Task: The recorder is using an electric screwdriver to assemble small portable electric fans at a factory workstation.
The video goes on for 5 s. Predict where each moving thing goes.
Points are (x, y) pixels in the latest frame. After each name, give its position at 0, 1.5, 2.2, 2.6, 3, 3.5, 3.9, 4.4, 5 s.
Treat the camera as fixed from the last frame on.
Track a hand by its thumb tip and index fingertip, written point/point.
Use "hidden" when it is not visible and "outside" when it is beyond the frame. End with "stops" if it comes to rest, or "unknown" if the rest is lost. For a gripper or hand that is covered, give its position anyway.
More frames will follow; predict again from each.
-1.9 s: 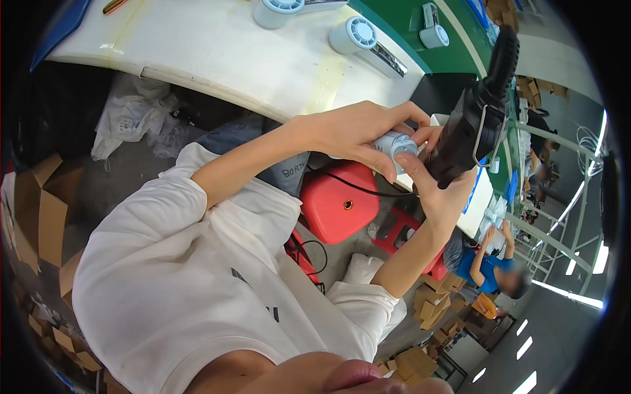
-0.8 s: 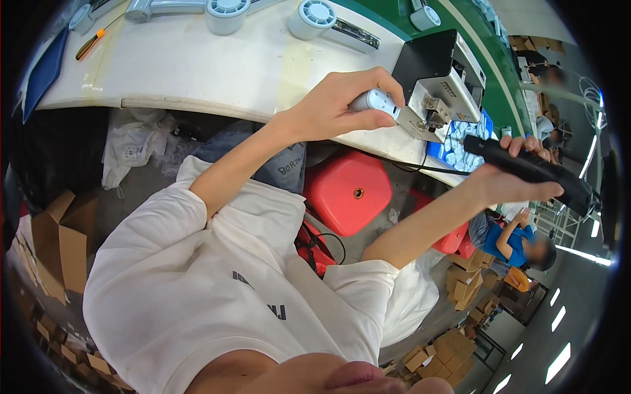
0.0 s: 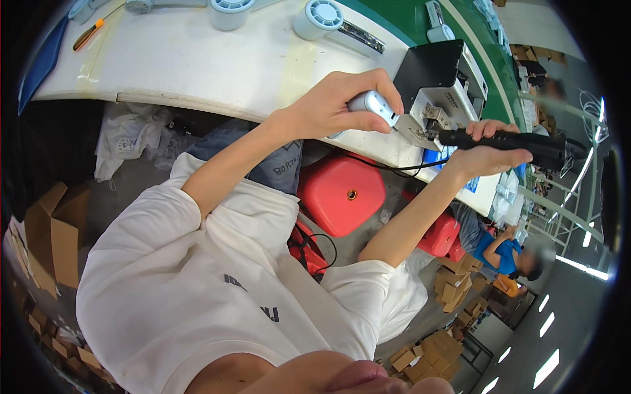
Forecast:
black electric screwdriver: (508, 145) (522, 156) (508, 155) (505, 155) (527, 202) (515, 171) (515, 172) (529, 228) (466, 157)
light blue handheld fan: (367, 106) (323, 106) (376, 143) (352, 135) (351, 131) (335, 120) (328, 122) (318, 131) outside
left hand: (387, 134)/(392, 107) (388, 155)/(397, 115) (388, 154)/(399, 133) (388, 150)/(398, 132) (389, 155)/(397, 134) (386, 167)/(397, 134) (386, 167)/(399, 135) (387, 156)/(398, 130) (422, 50)/(436, 35)
right hand: (535, 165)/(500, 131) (572, 298)/(574, 141) (531, 182)/(499, 138) (529, 183)/(498, 137) (550, 335)/(582, 221) (556, 318)/(572, 162) (550, 320)/(568, 163) (539, 312)/(555, 213) (473, 170)/(454, 136)

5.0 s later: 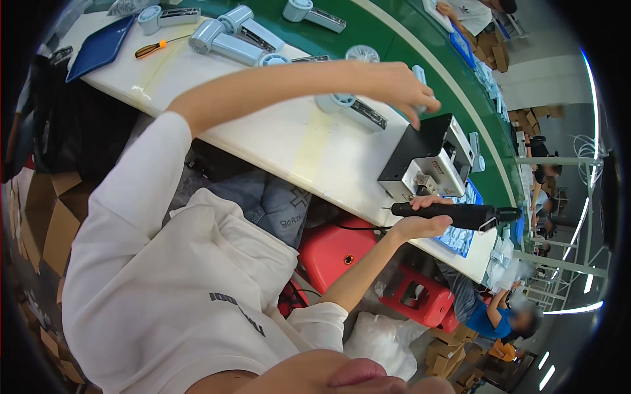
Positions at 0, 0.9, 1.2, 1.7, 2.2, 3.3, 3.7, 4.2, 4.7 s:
black electric screwdriver: (449, 214) (450, 197) (447, 175) (447, 173) (448, 175) (488, 209) (457, 208) (483, 231) (437, 180)
light blue handheld fan: (383, 71) (422, 60) stops
light blue handheld fan: (419, 75) (423, 105) (403, 93) (377, 100) stops
light blue handheld fan: (312, 14) (312, 14) (312, 14) (341, 33) (307, 47) (309, 60) (310, 67) stops
light blue handheld fan: hidden outside outside outside outside (343, 81) (380, 165) (374, 185) (366, 193)
left hand: (414, 123)/(426, 109) (410, 102)/(437, 105) (399, 106)/(419, 83) (342, 45)/(354, 31) (305, 51)/(322, 44) (405, 44)/(387, 31) (388, 192)/(390, 156) (385, 212)/(393, 182) (369, 227)/(388, 187)
right hand: (453, 223)/(440, 197) (444, 193)/(439, 185) (425, 178)/(425, 176) (432, 171)/(427, 170) (432, 177)/(429, 173) (469, 195)/(465, 206) (443, 214)/(453, 217) (470, 209)/(471, 218) (390, 193)/(401, 197)

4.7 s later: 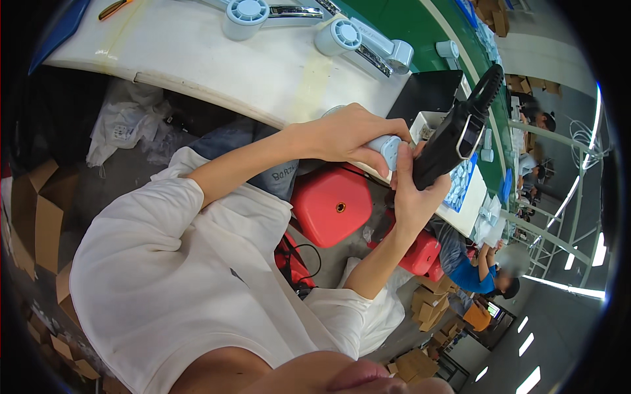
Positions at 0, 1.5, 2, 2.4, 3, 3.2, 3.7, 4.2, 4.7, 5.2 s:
black electric screwdriver: (451, 141) (500, 173) (518, 199) (512, 154) (506, 150) (508, 161) (502, 180) (499, 163) (499, 158) (512, 199)
light blue handheld fan: (380, 149) (400, 127) (397, 125) (389, 122) (385, 119) (387, 123) stops
left hand: (381, 186)/(397, 142) (396, 153)/(401, 127) (394, 149)/(400, 125) (396, 155)/(406, 129) (396, 163)/(406, 129) (393, 167)/(411, 126) (392, 154)/(401, 129) stops
right hand: (401, 148)/(411, 153) (516, 191)/(490, 155) (550, 295)/(558, 202) (561, 269)/(551, 129) (558, 267)/(547, 126) (553, 283)/(555, 146) (519, 204)/(497, 162) (520, 177)/(493, 146) (522, 171)/(494, 144) (539, 250)/(527, 180)

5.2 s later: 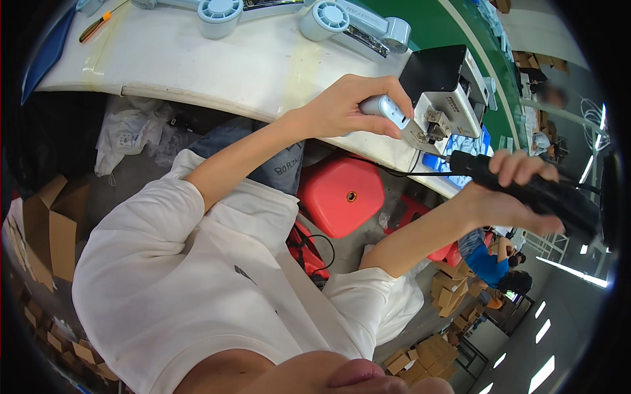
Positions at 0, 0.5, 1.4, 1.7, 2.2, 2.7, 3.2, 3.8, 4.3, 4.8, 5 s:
black electric screwdriver: (527, 187) (527, 142) (525, 147) (546, 202) (470, 160) (466, 137) (470, 131) (470, 145) (467, 131) (469, 139) (476, 158)
light blue handheld fan: (382, 108) (381, 111) (383, 113) (372, 115) outside outside outside stops
left hand: (395, 142)/(403, 112) (396, 140)/(405, 114) (396, 144)/(403, 118) (389, 149)/(399, 123) (393, 31)/(400, 8) outside outside outside unknown
right hand: (557, 247)/(543, 165) (583, 280)/(580, 116) (573, 285)/(568, 118) (556, 306)/(570, 175) (475, 170)/(463, 132) (455, 142)/(445, 118) (462, 130)/(447, 116) (466, 141)/(455, 123) (459, 129)/(452, 116) (469, 141)/(455, 123) (476, 148)/(462, 140)

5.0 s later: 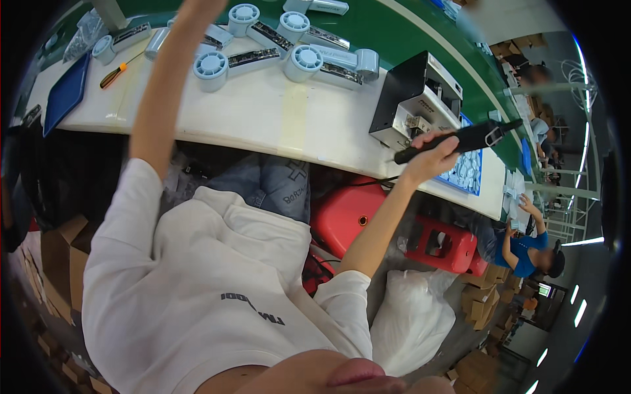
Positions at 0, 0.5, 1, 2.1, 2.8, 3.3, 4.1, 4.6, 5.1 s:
black electric screwdriver: (458, 142) (463, 147) (482, 166) (412, 86) (470, 142) (486, 120) (487, 121) (455, 89) (449, 90)
light blue handheld fan: (211, 16) (326, 113) (320, 114) (337, 119) (339, 125) (347, 120) stops
left hand: outside (374, 134)/(368, 91) (375, 134)/(370, 100) (373, 149)/(364, 121) (372, 148)/(376, 124) (368, 141)/(371, 120) (370, 142)/(373, 117) (371, 150)/(373, 115) (372, 152)/(374, 118)
right hand: (455, 132)/(442, 130) (446, 158)/(459, 163) (462, 151)/(467, 159) (367, 121)/(385, 125) (499, 153)/(459, 126) (510, 132)/(476, 104) (586, 220)/(539, 92) (576, 195)/(485, 40) (570, 197)/(480, 41)

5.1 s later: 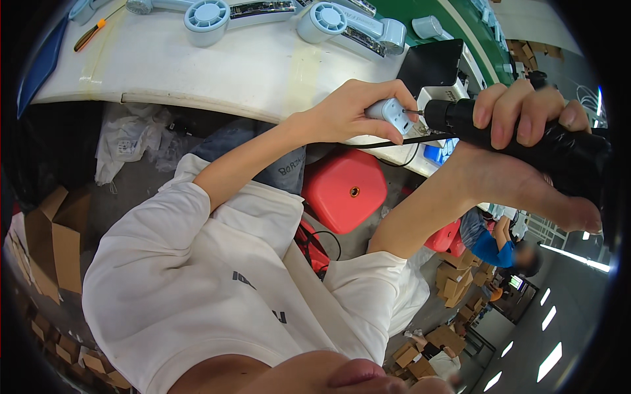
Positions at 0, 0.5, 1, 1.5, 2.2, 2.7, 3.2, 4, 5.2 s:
black electric screwdriver: (518, 133) (535, 163) (510, 144) (528, 182) (513, 146) (521, 154) (495, 169) (469, 137) (470, 116)
light blue handheld fan: (387, 113) (387, 117) (388, 111) (387, 112) (384, 114) (384, 112) (393, 121) (338, 3) outside
left hand: (402, 149)/(408, 112) (401, 147)/(406, 119) (403, 139)/(407, 114) (402, 141)/(407, 114) (403, 146)/(408, 118) (403, 147)/(409, 116) (402, 140)/(409, 116) (390, 77)/(401, 49) unknown
right hand: (576, 268)/(568, 113) (563, 223)/(542, 144) (534, 171)/(502, 129) (557, 265)/(555, 173) (574, 268)/(568, 130) (570, 282)/(571, 138) (508, 186)/(480, 138) (478, 145)/(457, 117) (470, 121)/(450, 101)

